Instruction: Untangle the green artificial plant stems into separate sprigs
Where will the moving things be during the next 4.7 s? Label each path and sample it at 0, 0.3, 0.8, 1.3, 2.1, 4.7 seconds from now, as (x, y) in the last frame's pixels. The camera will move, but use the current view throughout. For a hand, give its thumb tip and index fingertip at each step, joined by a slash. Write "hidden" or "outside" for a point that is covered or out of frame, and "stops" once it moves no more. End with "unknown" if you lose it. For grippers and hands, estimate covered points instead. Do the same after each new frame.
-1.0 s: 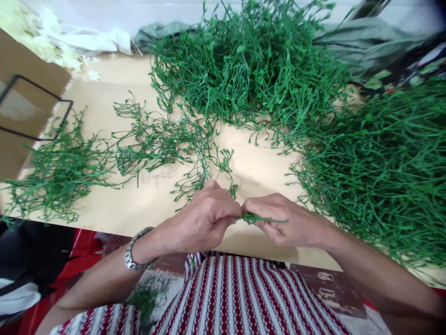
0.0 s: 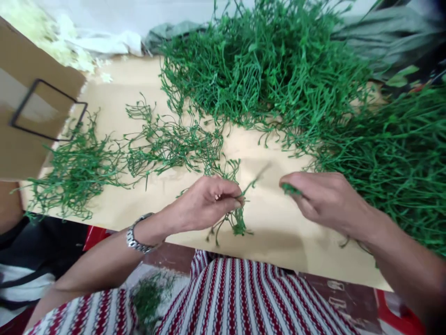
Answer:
green branched plastic stem: (238, 207) (240, 198) (238, 204) (242, 202) (229, 194) (82, 148)
small bunch of green sprigs: (270, 210) (270, 191) (254, 195) (258, 205) (286, 183) hidden
left hand: (237, 205)/(225, 220) (245, 194)/(239, 202) (239, 196)/(237, 196) (237, 205)/(228, 214) (234, 196)/(226, 203) (108, 183)/(134, 209)

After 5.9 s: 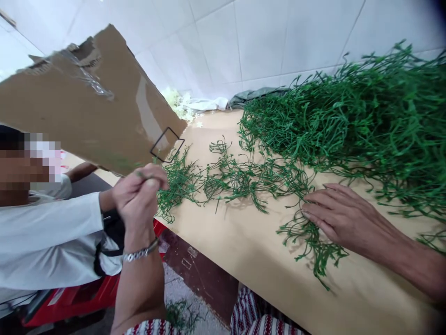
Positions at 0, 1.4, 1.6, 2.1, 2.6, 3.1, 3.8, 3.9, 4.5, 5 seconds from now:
tangled green plastic stem cluster: (282, 181) (292, 181) (328, 214) outside (399, 273) (385, 281) (382, 292) (381, 293) (383, 296) (386, 310)
left hand: (160, 183)/(165, 188) (201, 182)/(204, 174) (285, 220)/(295, 201) (316, 226)/(339, 218) (411, 267)/(401, 262) (379, 271)/(377, 270) (392, 287)/(376, 281) (395, 289)/(379, 283) (406, 294)/(394, 289) (436, 323)/(403, 327)

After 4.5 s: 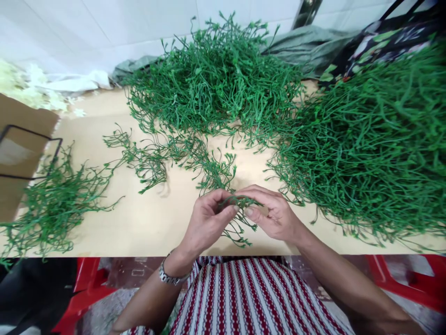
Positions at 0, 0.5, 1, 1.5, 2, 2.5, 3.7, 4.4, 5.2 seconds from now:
tangled green plastic stem cluster: (237, 214) (240, 221) (237, 234) (236, 216) (233, 217) (232, 215) (231, 213) (234, 217) (219, 200)
small bunch of green sprigs: hidden hidden (254, 224) (252, 200) (251, 201) (242, 201) (241, 205) (242, 203) (274, 176)
left hand: (239, 207)/(236, 207) (249, 215)/(239, 227) (237, 232)/(218, 241) (247, 205)/(240, 217) (237, 196)/(236, 196) (235, 195)/(232, 198) (231, 193)/(227, 197) (236, 199)/(233, 201) (213, 181)/(209, 184)
right hand: (244, 209)/(234, 199) (249, 213)/(243, 215) (263, 215)/(264, 226) (250, 210)/(241, 195) (240, 203)/(232, 197) (237, 210)/(231, 195) (232, 213)/(229, 198) (243, 201)/(240, 209) (265, 179)/(267, 182)

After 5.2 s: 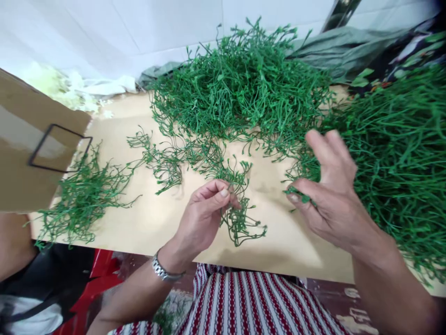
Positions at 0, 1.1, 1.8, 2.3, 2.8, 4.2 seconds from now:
tangled green plastic stem cluster: (238, 214) (249, 213) (259, 247) (236, 221) (236, 210) (240, 217)
small bunch of green sprigs: (298, 193) (270, 212) (272, 255) (318, 224) (263, 214) (271, 231)
left hand: (233, 193)/(228, 195) (255, 215)/(248, 216) (239, 246)/(238, 256) (238, 241)/(224, 249) (247, 201)/(237, 203) (230, 186)/(218, 195)
right hand: (289, 195)/(289, 197) (255, 213)/(261, 218) (281, 244)/(278, 259) (314, 215)/(319, 226) (245, 224)/(242, 200) (267, 244)/(285, 255)

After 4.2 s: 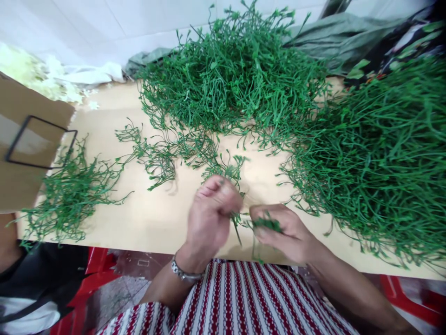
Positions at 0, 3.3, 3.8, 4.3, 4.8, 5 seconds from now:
tangled green plastic stem cluster: (234, 212) (171, 203) (161, 212) (179, 216) (174, 220) (168, 215)
left hand: (224, 181)/(212, 190) (138, 188)/(147, 206) (81, 196)/(90, 208) (141, 221)/(147, 206) (116, 212)/(113, 194) (100, 213)/(91, 197)

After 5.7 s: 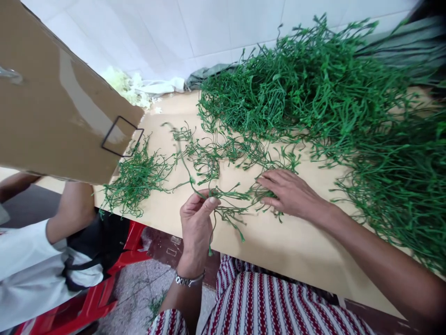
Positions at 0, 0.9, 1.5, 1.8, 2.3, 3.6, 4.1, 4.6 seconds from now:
tangled green plastic stem cluster: (220, 197) (263, 228) (277, 226) (277, 219) (269, 226) (241, 233) (254, 226) (263, 222)
small bunch of green sprigs: hidden hidden hidden (285, 215) (279, 224) (389, 214) hidden hidden
left hand: (218, 198)/(213, 193) (265, 214)/(259, 210) (270, 221)/(271, 224) (274, 217)/(272, 216) (270, 226)/(276, 233) (257, 221)/(249, 226) (260, 211)/(256, 213) (267, 206)/(260, 208)
right hand: (263, 199)/(256, 184) (284, 217)/(278, 220) (305, 211)/(284, 188) (267, 222)/(256, 204) (275, 228)/(274, 230) (396, 213)/(380, 203) unknown

